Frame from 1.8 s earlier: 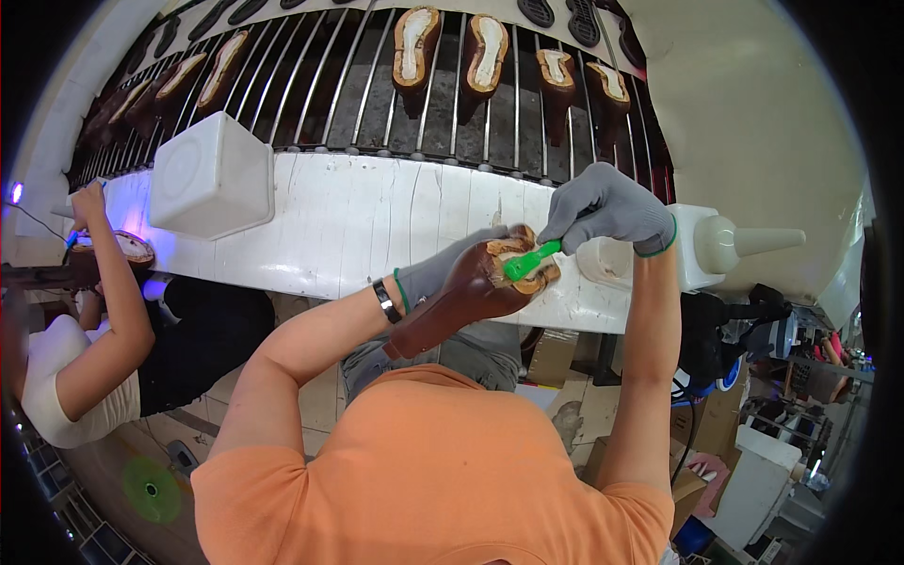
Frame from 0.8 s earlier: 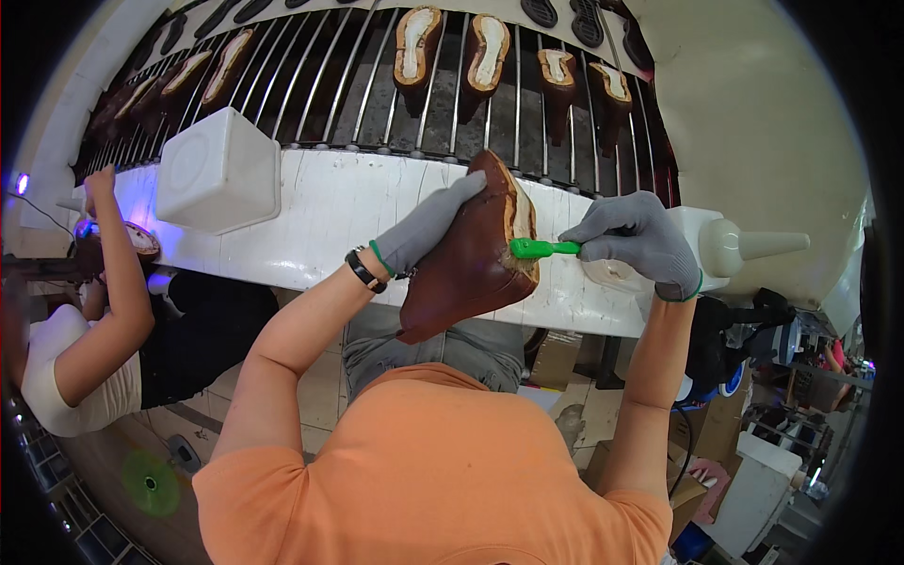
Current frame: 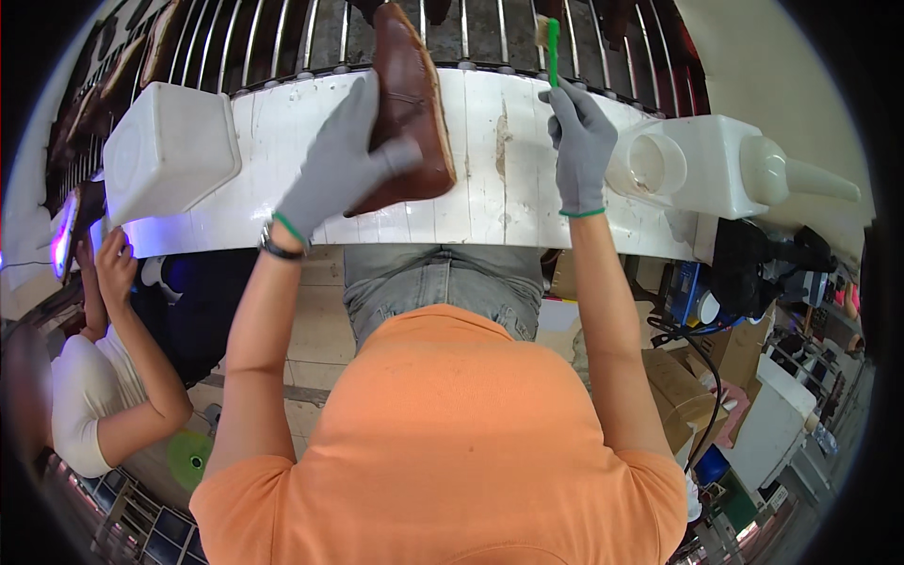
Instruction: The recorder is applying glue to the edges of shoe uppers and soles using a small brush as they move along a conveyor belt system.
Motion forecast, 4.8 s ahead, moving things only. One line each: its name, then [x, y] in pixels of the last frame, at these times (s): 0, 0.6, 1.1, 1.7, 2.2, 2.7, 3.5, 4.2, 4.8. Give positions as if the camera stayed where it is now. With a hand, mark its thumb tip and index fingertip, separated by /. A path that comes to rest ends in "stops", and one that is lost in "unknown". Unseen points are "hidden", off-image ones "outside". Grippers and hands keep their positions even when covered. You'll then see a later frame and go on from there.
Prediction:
green toothbrush-style glue brush: [554, 59] [532, 111] [540, 128] [540, 128] [540, 128] [540, 128] [540, 128] [526, 117] [668, 198]
brown leather ankle boot: [410, 120] [398, 117] [395, 123] [399, 133] [343, 86] [300, 91] [228, 14] stops
brown leather ankle boot: outside outside outside outside outside outside outside outside [478, 7]
left hand: [421, 159]/[374, 75] [399, 183]/[384, 94] [399, 182]/[383, 96] [395, 179]/[382, 97] [345, 141]/[320, 90] [276, 121]/[266, 116] outside outside outside
right hand: [554, 94]/[550, 80] [563, 166]/[560, 133] [498, 277]/[507, 248] [480, 267]/[501, 248] [517, 250]/[520, 242] [470, 271]/[488, 274] [506, 230]/[494, 248] [534, 140]/[541, 129] [663, 222]/[670, 207]

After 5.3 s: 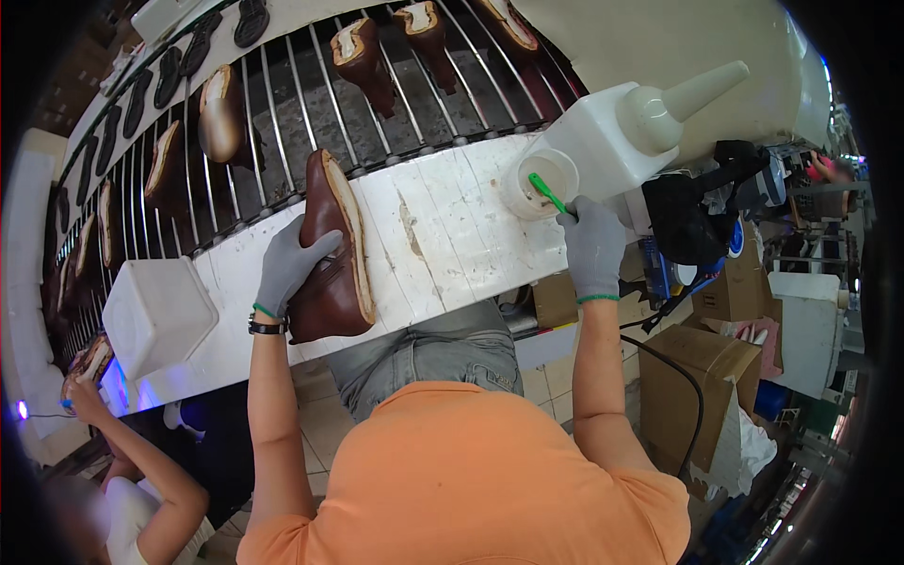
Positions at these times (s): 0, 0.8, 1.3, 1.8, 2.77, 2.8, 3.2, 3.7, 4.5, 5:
green toothbrush-style glue brush: [551, 196] [445, 224] [410, 269] [423, 187] [393, 330] [391, 345] [407, 299] [399, 254] [348, 235] [464, 138]
brown leather ankle boot: [333, 254] [385, 290] [412, 285] [406, 280] [396, 275] [395, 277] [388, 269] [391, 273] [380, 226] [357, 195]
left hand: [334, 233]/[321, 221] [347, 283]/[356, 244] [412, 281]/[371, 259] [409, 287]/[375, 284] [406, 277]/[357, 267] [405, 277]/[355, 268] [414, 278]/[345, 243] [411, 276]/[358, 237] [387, 295]/[394, 210] [349, 251]/[359, 185]
right hand: [562, 216]/[571, 215] [484, 252]/[467, 235] [445, 284]/[436, 262] [456, 207]/[453, 194] [449, 324]/[431, 309] [449, 334]/[429, 322] [449, 308]/[438, 295] [449, 274]/[436, 252] [413, 231]/[394, 205] [517, 175]/[501, 144]

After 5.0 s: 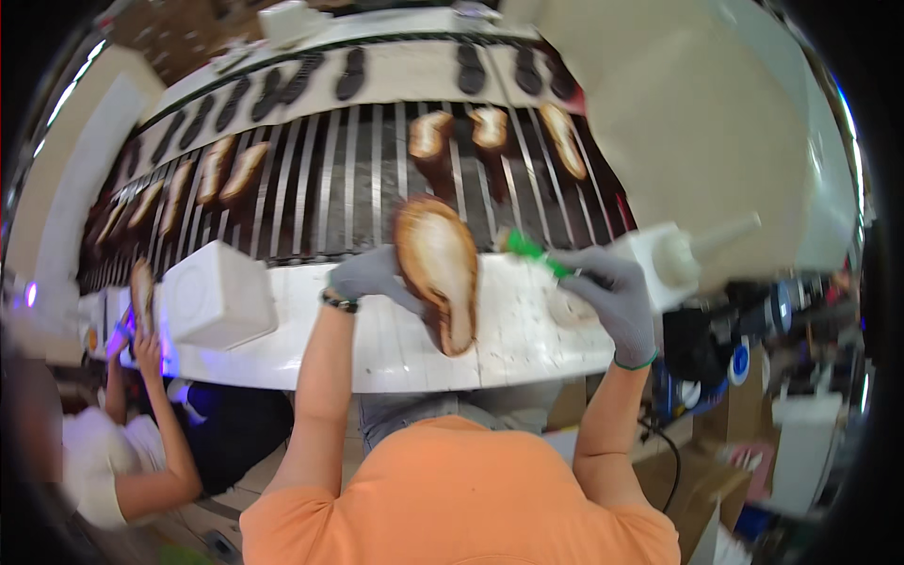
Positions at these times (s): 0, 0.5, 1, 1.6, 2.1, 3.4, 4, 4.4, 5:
green toothbrush-style glue brush: [538, 256] [580, 310] [580, 288] [546, 339] [498, 217] [493, 371] [473, 318] [475, 300] [501, 368]
brown leather ankle boot: [438, 271] [397, 292] [421, 336] [489, 352] [473, 333] [423, 343] [426, 362] [435, 333] [450, 366]
left hand: [420, 314]/[439, 263] [363, 271]/[382, 256] [393, 300]/[420, 285] [461, 310]/[476, 282] [474, 318]/[461, 266] [395, 312]/[412, 278] [397, 325]/[417, 291] [404, 291]/[423, 276] [434, 304]/[462, 313]
right hand: [567, 291]/[561, 264] [589, 329]/[595, 325] [587, 318]/[575, 311] [579, 353]/[571, 333] [539, 239]/[529, 220] [528, 355]/[516, 341] [510, 323]/[498, 309] [516, 316]/[503, 300] [528, 356]/[509, 342]

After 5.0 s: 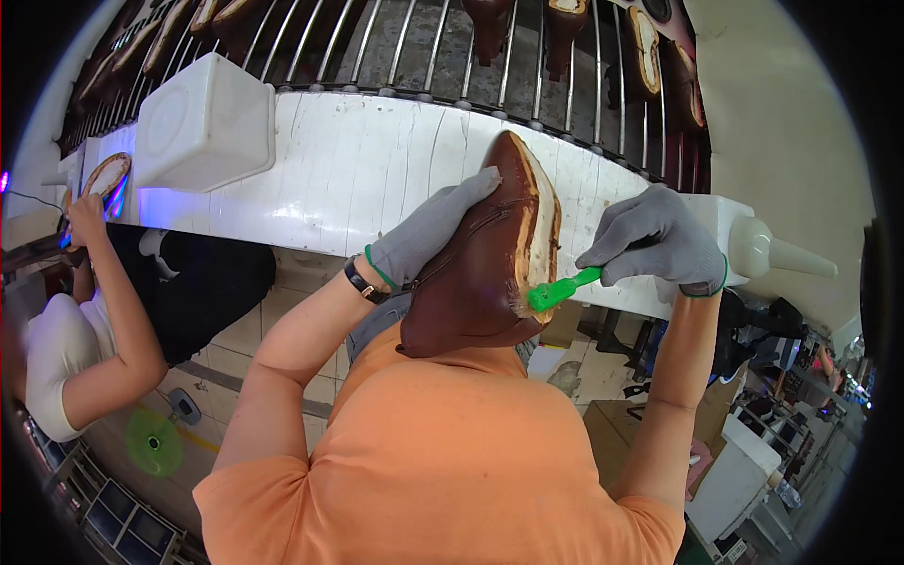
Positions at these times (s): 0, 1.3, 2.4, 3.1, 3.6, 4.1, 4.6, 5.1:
green toothbrush-style glue brush: [565, 287] [559, 252] [552, 275] [605, 209] [632, 236] [606, 255] stops
brown leather ankle boot: [487, 257] [481, 293] [467, 237] [450, 174] [427, 138] [421, 161] stops
left hand: [493, 174]/[517, 196] [571, 320]/[565, 285] [464, 169]/[466, 175] [456, 130]/[434, 100] [425, 227]/[400, 126] [419, 207]/[419, 157] [433, 214]/[445, 177] [429, 219]/[445, 186]
right hand: [602, 284]/[586, 258] [594, 251]/[577, 224] [587, 287]/[579, 259] [617, 247]/[607, 229] [615, 254]/[615, 243] [568, 305]/[559, 298] [523, 327]/[511, 311] [524, 321]/[515, 311]

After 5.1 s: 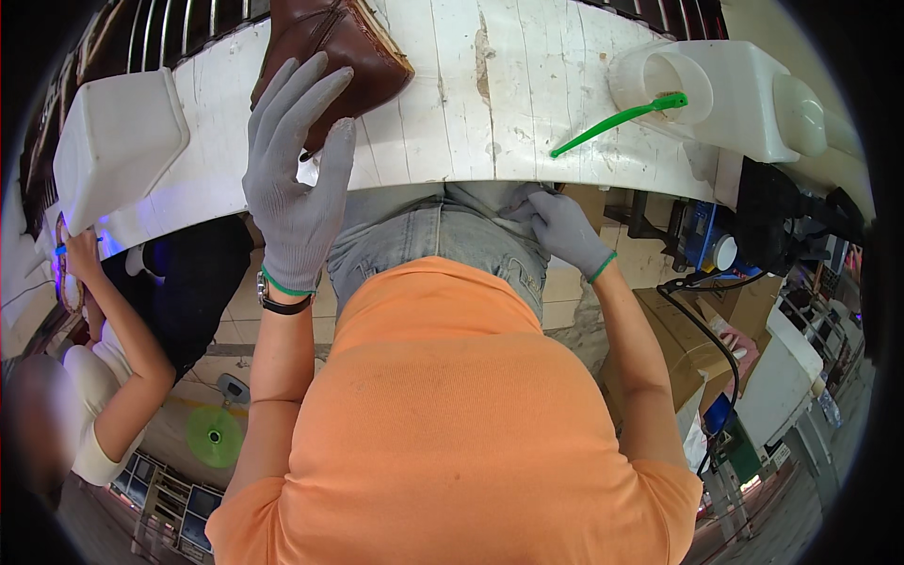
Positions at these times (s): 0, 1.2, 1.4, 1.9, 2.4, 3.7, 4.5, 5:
brown leather ankle boot: [339, 59] [339, 59] [339, 59] [339, 59] [339, 59] [339, 59] [321, 28] [288, 6]
left hand: [344, 123]/[344, 75] [364, 123]/[369, 78] [362, 121]/[368, 75] [362, 128]/[369, 82] [494, 220]/[493, 213] [502, 218]/[497, 210] [355, 112]/[288, 29] [290, 70]/[250, 27]
right hand: [533, 217]/[521, 207] [521, 209]/[516, 213] [515, 208]/[512, 214] [503, 212]/[510, 208] [540, 207]/[538, 212] [513, 220]/[531, 225] [529, 154]/[501, 121] [528, 194]/[458, 162]

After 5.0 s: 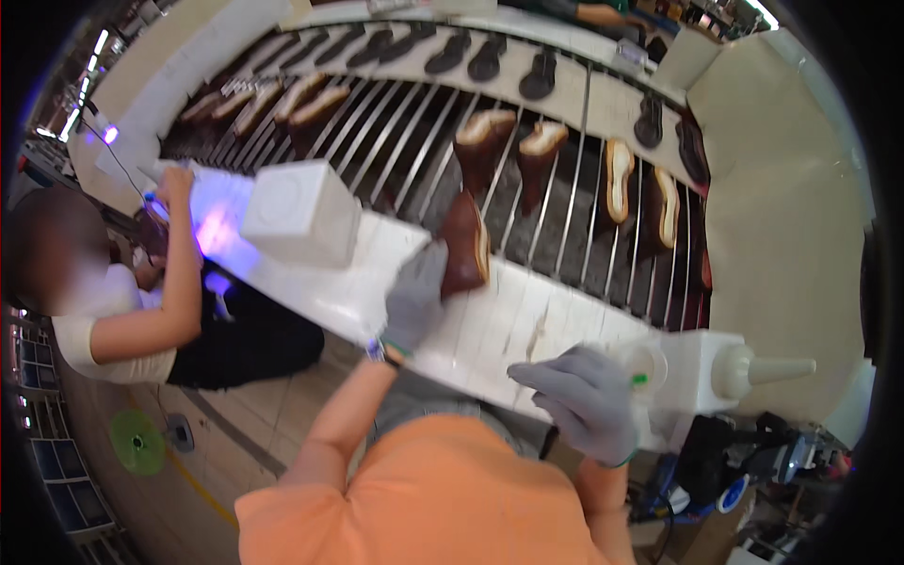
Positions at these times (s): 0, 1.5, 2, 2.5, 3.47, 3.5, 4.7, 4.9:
green toothbrush-style glue brush: [637, 380] [637, 380] [637, 380] [630, 389] [645, 388] [649, 381] [575, 322] [558, 348]
brown leather ankle boot: [463, 247] [407, 122] stops
brown leather ankle boot: [538, 158] [549, 146] [542, 293] [538, 332] [524, 357] [523, 358] [517, 355] [515, 355]
left hand: [441, 285]/[440, 245] [533, 163]/[501, 129] [465, 326]/[478, 302] [514, 319]/[498, 293] [518, 380]/[509, 326] [518, 382]/[509, 329] [518, 385]/[500, 362] [519, 382]/[499, 358]
right hand: [539, 402]/[524, 385] [634, 411]/[651, 368] [630, 396]/[632, 391] [625, 405]/[633, 395] [642, 401]/[632, 394] [643, 395]/[634, 385] [579, 347]/[581, 337] [567, 371]/[567, 361]

